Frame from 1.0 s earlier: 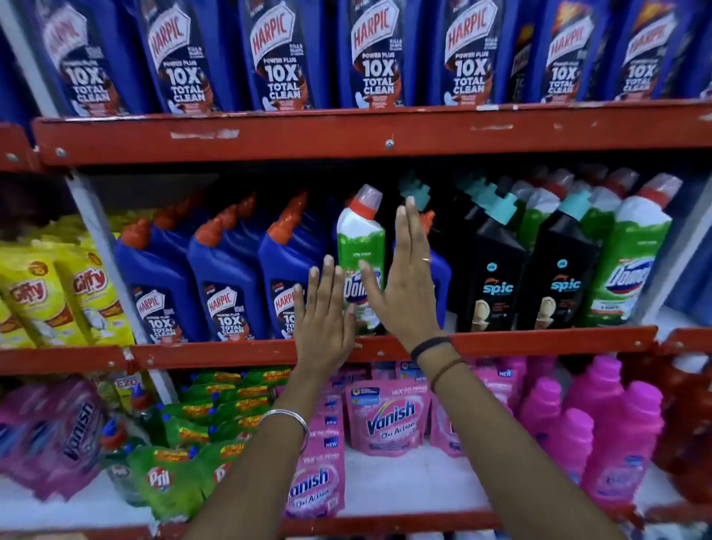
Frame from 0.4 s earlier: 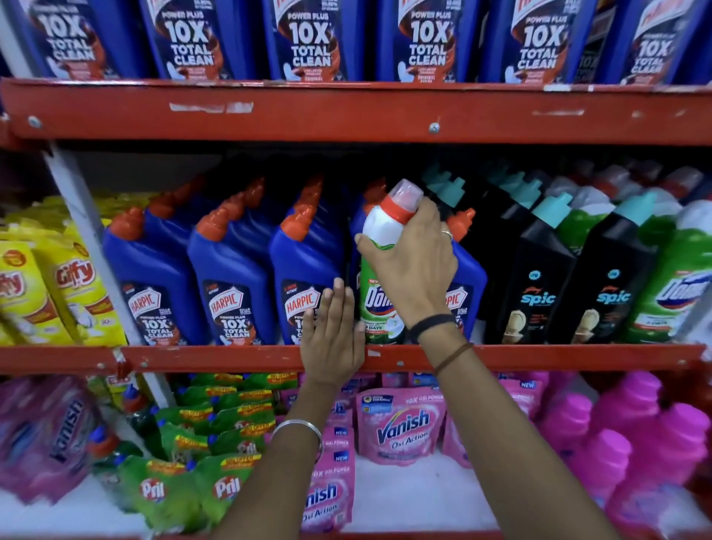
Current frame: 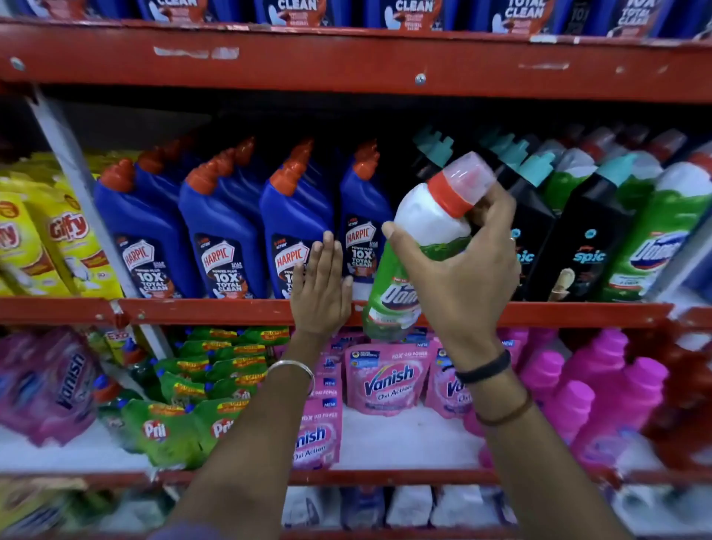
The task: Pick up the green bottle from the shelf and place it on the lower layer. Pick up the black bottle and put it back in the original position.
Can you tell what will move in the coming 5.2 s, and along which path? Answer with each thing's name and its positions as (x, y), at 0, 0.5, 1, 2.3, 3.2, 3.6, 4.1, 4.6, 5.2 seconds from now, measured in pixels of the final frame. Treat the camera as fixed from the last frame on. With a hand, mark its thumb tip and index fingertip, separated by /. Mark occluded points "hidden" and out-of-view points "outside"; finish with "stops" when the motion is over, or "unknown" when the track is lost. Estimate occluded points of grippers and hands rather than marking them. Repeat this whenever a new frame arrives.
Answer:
green Domex bottle: (423, 247) (409, 401) (405, 406) (407, 413) stops
blue Harpic bottle: (442, 239) (442, 239) (442, 239) (375, 237) stops
black Spic bottle: (584, 236) (584, 236) (584, 236) (584, 236) (577, 231) (605, 223) (488, 213) (443, 232) (443, 231)
right hand: (389, 221)/(470, 188) (388, 377)/(426, 347) (382, 390)/(426, 365) (351, 210)/(379, 206) (572, 193)/(645, 182) (576, 198)/(626, 197) (465, 158)/(500, 153) (422, 191)/(460, 176) (398, 187)/(439, 162)

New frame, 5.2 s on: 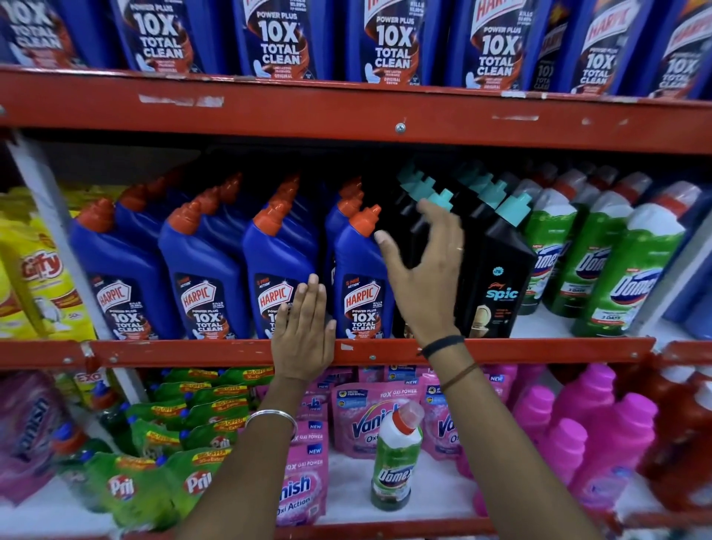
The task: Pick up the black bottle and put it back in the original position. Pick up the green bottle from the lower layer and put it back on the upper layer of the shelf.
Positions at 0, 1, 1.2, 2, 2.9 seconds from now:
green Domex bottle: (396, 457) (396, 457) (396, 457) (409, 446) (602, 251)
right hand: (381, 229)/(421, 205) (353, 288)/(388, 252) (391, 379)/(428, 345) (382, 449)/(425, 434) (566, 242)/(639, 233)

